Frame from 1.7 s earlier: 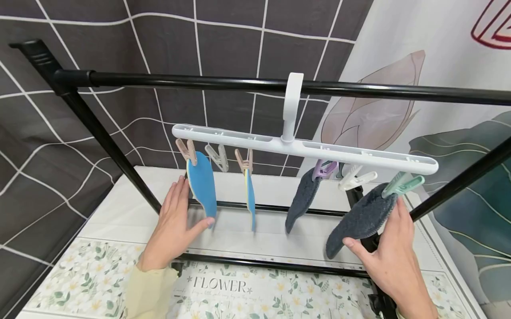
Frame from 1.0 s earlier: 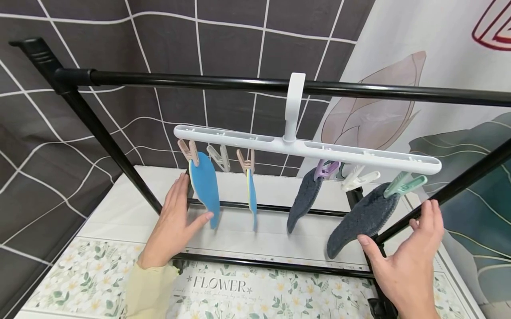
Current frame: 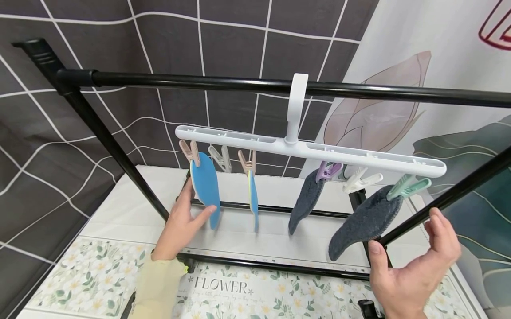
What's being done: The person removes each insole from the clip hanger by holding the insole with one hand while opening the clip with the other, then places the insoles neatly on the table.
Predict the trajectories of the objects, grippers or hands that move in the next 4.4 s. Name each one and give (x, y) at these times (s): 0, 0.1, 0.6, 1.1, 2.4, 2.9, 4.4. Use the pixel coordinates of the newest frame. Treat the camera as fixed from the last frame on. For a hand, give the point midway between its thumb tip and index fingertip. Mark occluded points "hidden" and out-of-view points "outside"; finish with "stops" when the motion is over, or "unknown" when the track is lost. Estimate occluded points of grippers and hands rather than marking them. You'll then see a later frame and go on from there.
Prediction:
blue and pale yellow insole: (205, 186) (205, 186) (203, 184) (202, 186) (201, 196) (198, 202) (198, 201)
left hand: (205, 190) (206, 189) (207, 190) (210, 190) (215, 197) (212, 209) (211, 209)
right hand: (408, 232) (404, 234) (376, 226) (363, 224) (300, 217) (278, 217) (210, 206)

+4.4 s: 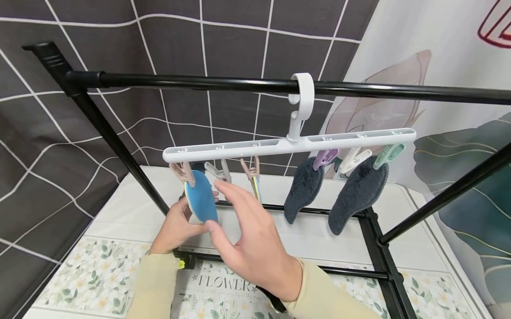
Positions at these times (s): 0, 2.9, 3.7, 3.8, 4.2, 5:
blue and pale yellow insole: (202, 200) (188, 185) (188, 184) (188, 184) (197, 198) (214, 227)
pink clip: (184, 174) (179, 170) (181, 170) (181, 170) (186, 168) (189, 164)
right hand: (215, 203) (176, 171) (180, 174) (180, 173) (184, 169) (190, 167)

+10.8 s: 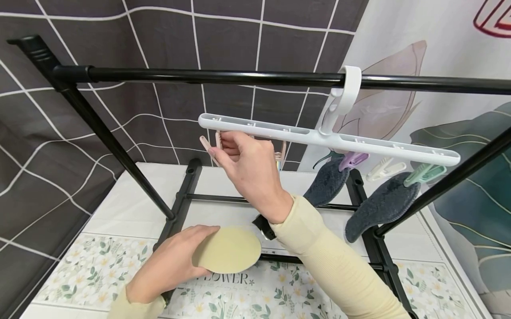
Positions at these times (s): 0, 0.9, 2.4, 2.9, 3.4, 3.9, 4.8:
blue and pale yellow insole: (225, 251) (231, 266) (235, 282) (232, 281) stops
pink clip: (212, 145) (217, 145) (221, 146) (223, 146) (223, 147) (224, 146) (222, 126)
left hand: (218, 252) (222, 267) (225, 282) (223, 284) (224, 285) (223, 281) (235, 254)

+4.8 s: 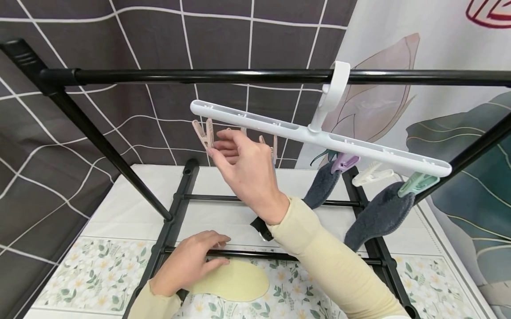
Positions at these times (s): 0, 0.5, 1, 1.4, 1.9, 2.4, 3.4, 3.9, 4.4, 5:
blue and pale yellow insole: (274, 165) (274, 165) (274, 165) (274, 165) (274, 165) (267, 189) (267, 197) (268, 203) (269, 204) (266, 198)
left hand: (232, 253) (236, 238) (246, 214) (252, 197) (265, 186) (272, 183) (278, 192) (280, 189) (279, 191) (276, 191)
right hand: (215, 143) (214, 148) (224, 154) (252, 152) (270, 152) (277, 151) (269, 142) stops

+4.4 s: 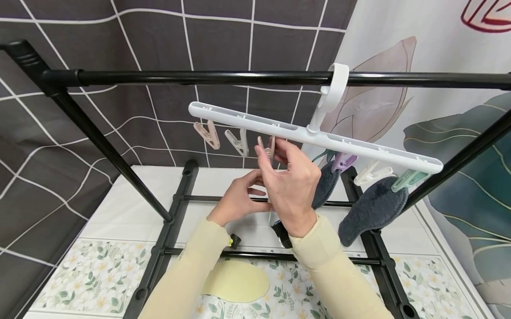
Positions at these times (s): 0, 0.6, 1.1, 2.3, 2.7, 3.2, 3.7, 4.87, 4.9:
blue and pale yellow insole: (270, 204) (267, 198) (266, 196) (265, 193) (265, 192) (264, 192) (261, 195) (244, 209) (244, 210)
white clip hanger: (312, 136) (312, 135) (312, 136) (314, 135) (316, 134) (321, 134) (322, 135) (326, 135) (326, 134)
pink clip: (267, 149) (267, 149) (267, 149) (269, 148) (272, 147) (277, 146) (278, 146) stops
left hand: (279, 192) (276, 191) (275, 192) (273, 193) (271, 195) (269, 197) (264, 199) (242, 212) (242, 212)
right hand: (269, 143) (268, 144) (267, 145) (271, 144) (273, 143) (276, 142) (277, 142) stops

